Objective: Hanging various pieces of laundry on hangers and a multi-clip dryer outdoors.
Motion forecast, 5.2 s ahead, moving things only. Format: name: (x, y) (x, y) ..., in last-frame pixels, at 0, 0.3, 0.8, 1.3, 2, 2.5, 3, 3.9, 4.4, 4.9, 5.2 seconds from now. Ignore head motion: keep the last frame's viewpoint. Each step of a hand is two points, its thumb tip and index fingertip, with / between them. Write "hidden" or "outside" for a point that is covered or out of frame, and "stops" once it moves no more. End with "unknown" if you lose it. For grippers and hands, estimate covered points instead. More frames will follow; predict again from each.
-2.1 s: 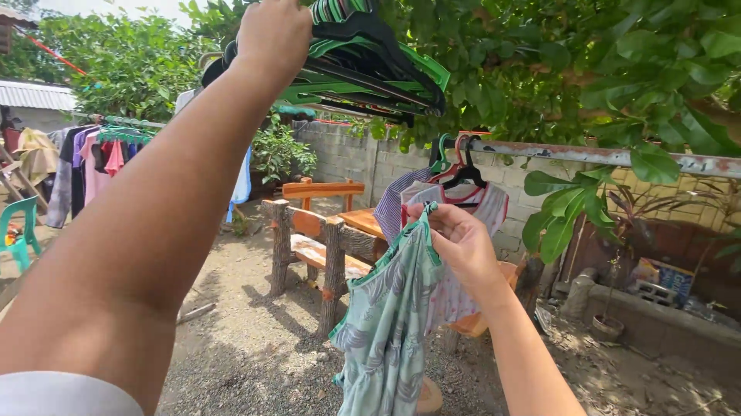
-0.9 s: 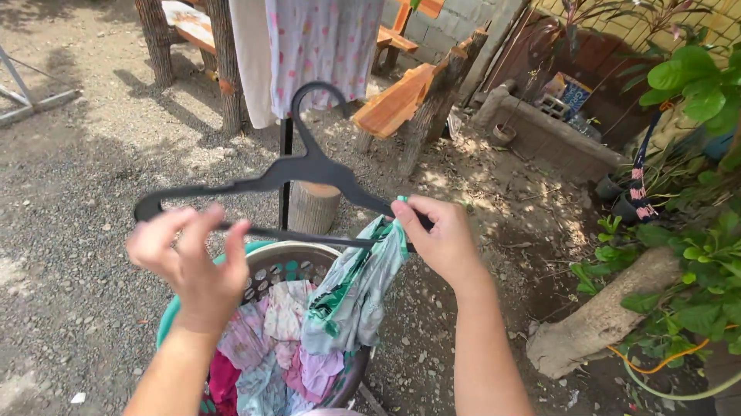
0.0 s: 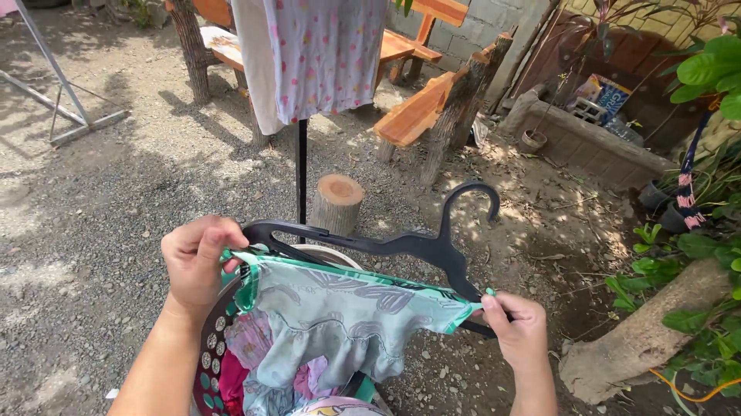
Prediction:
mint green leaf-print dress: (342, 324) (350, 330) (363, 328) (377, 344) (401, 222) (497, 204) outside outside hidden hidden hidden
black plastic hanger: (426, 246) (433, 232) (451, 232) (434, 253) (520, 7) outside outside hidden hidden hidden hidden
lilac shirt with lettering: (313, 374) (313, 374) (313, 374) (313, 374) (313, 374) (313, 374) (313, 374) (313, 374) (313, 374) (346, 296) (316, 297)
left hand: (224, 232)/(243, 245) (247, 235)/(246, 235) (297, 231)/(288, 214) (347, 289)/(358, 257) (319, 104)/(364, 45) outside outside (367, 300)/(357, 295) (314, 360)/(315, 354) (353, 319)/(352, 316) (308, 285)/(302, 264)
right hand: (484, 300)/(478, 310) (499, 288)/(488, 300) (510, 291)/(501, 294) (503, 290)/(501, 295) (535, 231)/(585, 173) (582, 197)/(666, 154) outside (417, 329)/(413, 316) (362, 350)/(363, 348) (360, 338)/(361, 301) (337, 278)/(321, 283)

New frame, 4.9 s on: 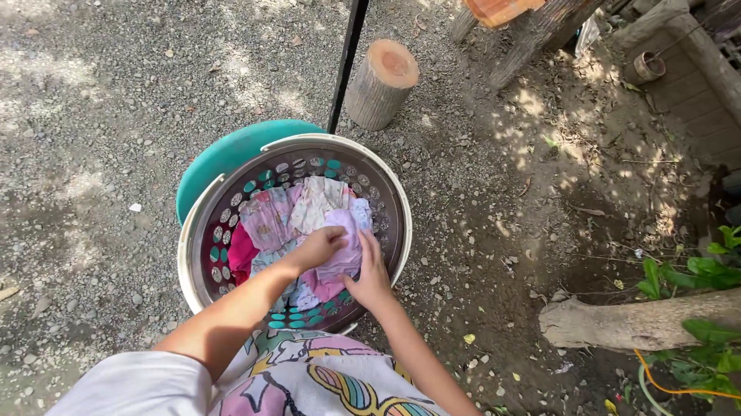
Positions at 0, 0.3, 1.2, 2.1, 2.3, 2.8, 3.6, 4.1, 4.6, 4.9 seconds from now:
lilac shirt with lettering: (339, 245) (304, 243) (318, 203) (403, 203) (400, 217) (318, 199) (266, 154) (369, 2) (365, 83) (379, 50)
left hand: (348, 242)/(348, 237) (301, 209)/(301, 180) (309, 179)/(327, 183) (384, 229)/(389, 195) (350, 200)/(353, 209) (318, 170)/(319, 152) (222, 151)/(231, 135) unknown
right hand: (347, 269)/(360, 233) (339, 207)/(320, 202) (328, 227)/(332, 191) (451, 135)/(417, 131) (553, 142)/(524, 123) (357, 176)/(367, 164) (360, 78)/(360, 75) outside outside outside

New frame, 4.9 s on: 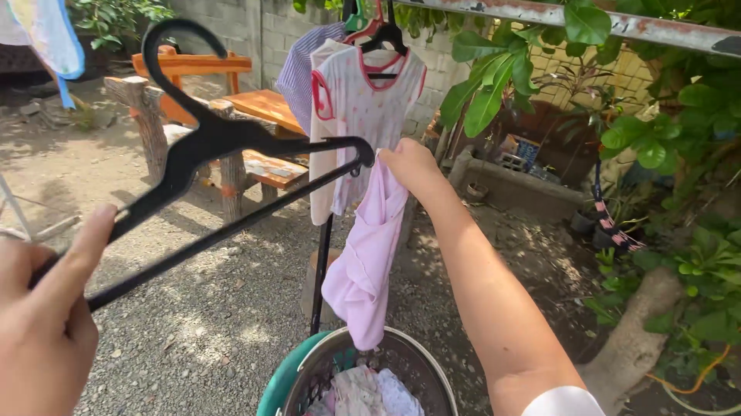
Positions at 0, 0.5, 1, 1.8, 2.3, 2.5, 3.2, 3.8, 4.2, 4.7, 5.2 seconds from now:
lilac shirt with lettering: (368, 248) (343, 281) (380, 297) (540, 350) (595, 352) (615, 347) (603, 339) (584, 122) (510, 158) hidden hidden
black plastic hanger: (220, 139) (338, 213) (390, 217) (566, 299) (582, 302) (591, 294) (488, 268) (474, 21) hidden hidden hidden
left hand: (69, 276)/(103, 206) (261, 288)/(288, 238) (353, 345)/(359, 320) (446, 336)/(447, 327) (481, 324)/(482, 318) (538, 322)/(559, 293) (422, 325)/(413, 313) (422, 38)/(416, 31) (381, 88)/(379, 88) outside outside
right hand: (382, 152)/(397, 160) (361, 193)/(373, 191) (431, 233)/(441, 224) (589, 325)/(596, 329) (599, 325)/(619, 324) (598, 318)/(608, 315) (563, 278)/(553, 278) (418, 342)/(414, 315) (428, 360)/(420, 336) outside outside

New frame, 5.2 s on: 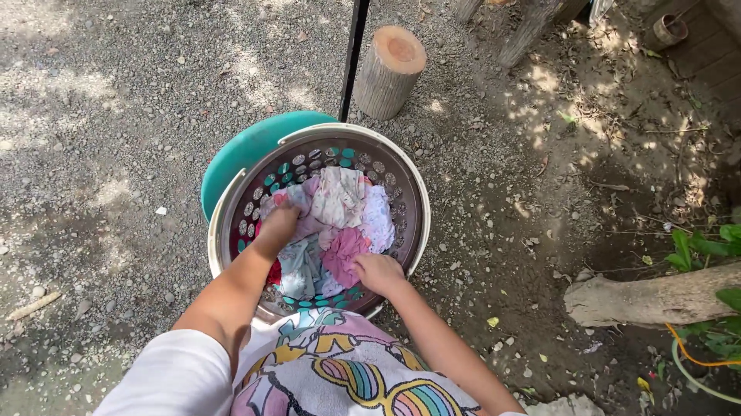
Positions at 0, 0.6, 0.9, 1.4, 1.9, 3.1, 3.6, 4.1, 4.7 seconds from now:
pink cartoon-print pants: (289, 202) (350, 237) (353, 229) (390, 243) (522, 321) (546, 308) (485, 261) (436, 223) (427, 240)
white patterned pants: (339, 196) (339, 196) (339, 196) (339, 196) (335, 192) (520, 269) (456, 253) (444, 258) (433, 275)
pink shorts with red waistband: hidden hidden hidden hidden hidden (325, 203) (315, 230) (309, 216) (301, 268)
left hand: (296, 217)/(302, 209) (335, 215)/(330, 191) (336, 216)/(344, 190) (337, 152)/(340, 145) (333, 204)/(338, 198) (317, 202)/(318, 195) (315, 253)/(312, 249) (278, 189)/(297, 187) (319, 225)/(315, 216)
right hand: (353, 266)/(355, 259) (369, 247)/(351, 215) (368, 229)/(377, 183) (489, 204)/(488, 208) (693, 322)/(658, 322) (628, 282)/(607, 254) (534, 231)/(510, 222) (514, 222)/(491, 223) (494, 239)/(480, 236)

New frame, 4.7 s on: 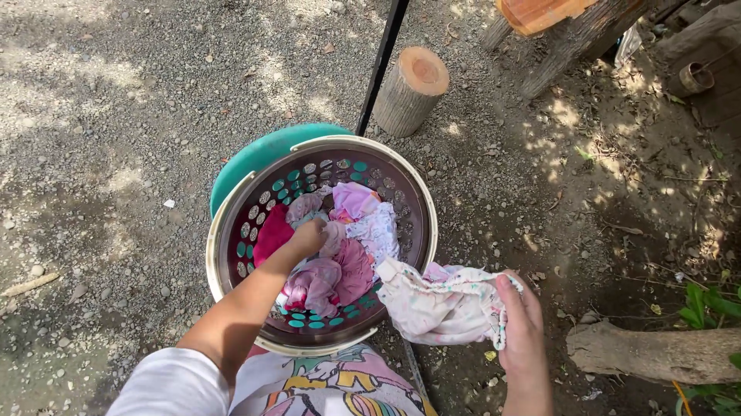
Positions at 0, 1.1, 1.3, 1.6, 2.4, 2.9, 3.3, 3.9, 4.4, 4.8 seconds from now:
pink cartoon-print pants: (440, 273) (463, 261) (410, 259) hidden hidden hidden hidden hidden hidden outside
white patterned pants: (440, 306) (441, 300) (409, 296) (407, 308) (406, 323) (394, 326) outside outside outside outside
lilac floral shorts: (306, 208) (342, 184) (396, 192) (429, 244) (440, 267) (477, 344) (416, 395) outside outside outside
left hand: (328, 237)/(325, 226) (337, 182)/(335, 178) (375, 218)/(382, 197) (306, 212)/(294, 204) (300, 288)/(296, 270) (330, 301)/(335, 282) (414, 387)/(427, 368) outside outside outside
right hand: (506, 279)/(492, 274) (495, 272)/(499, 263) (446, 259)/(438, 236) (449, 256)/(433, 245) (446, 284)/(441, 263) (496, 393)/(488, 325) outside/(443, 397) outside outside outside

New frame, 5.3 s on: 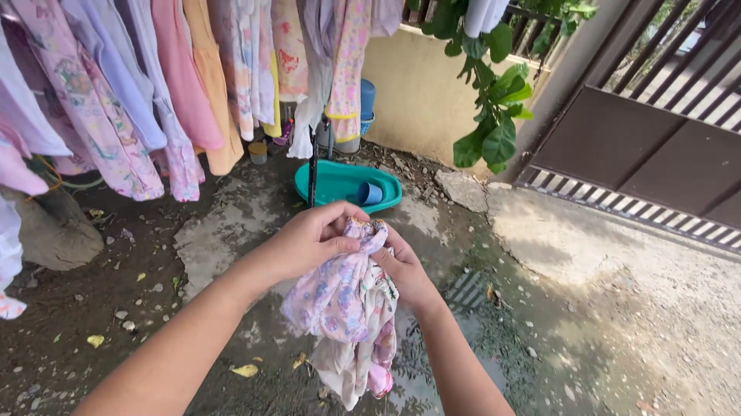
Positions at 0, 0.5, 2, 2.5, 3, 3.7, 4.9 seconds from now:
pink cartoon-print pants: (380, 364) (342, 194) hidden hidden hidden hidden hidden
white patterned pants: (347, 352) (317, 180) outside outside outside outside (350, 69)
lilac floral shorts: (333, 289) (271, 148) (300, 11) (322, 5) (328, 7) (328, 18) outside
left hand: (359, 239)/(363, 221) (292, 99)/(278, 83) unknown
right hand: (372, 245)/(362, 222) (303, 105)/(296, 90) outside outside outside outside (350, 6)/(345, 15)

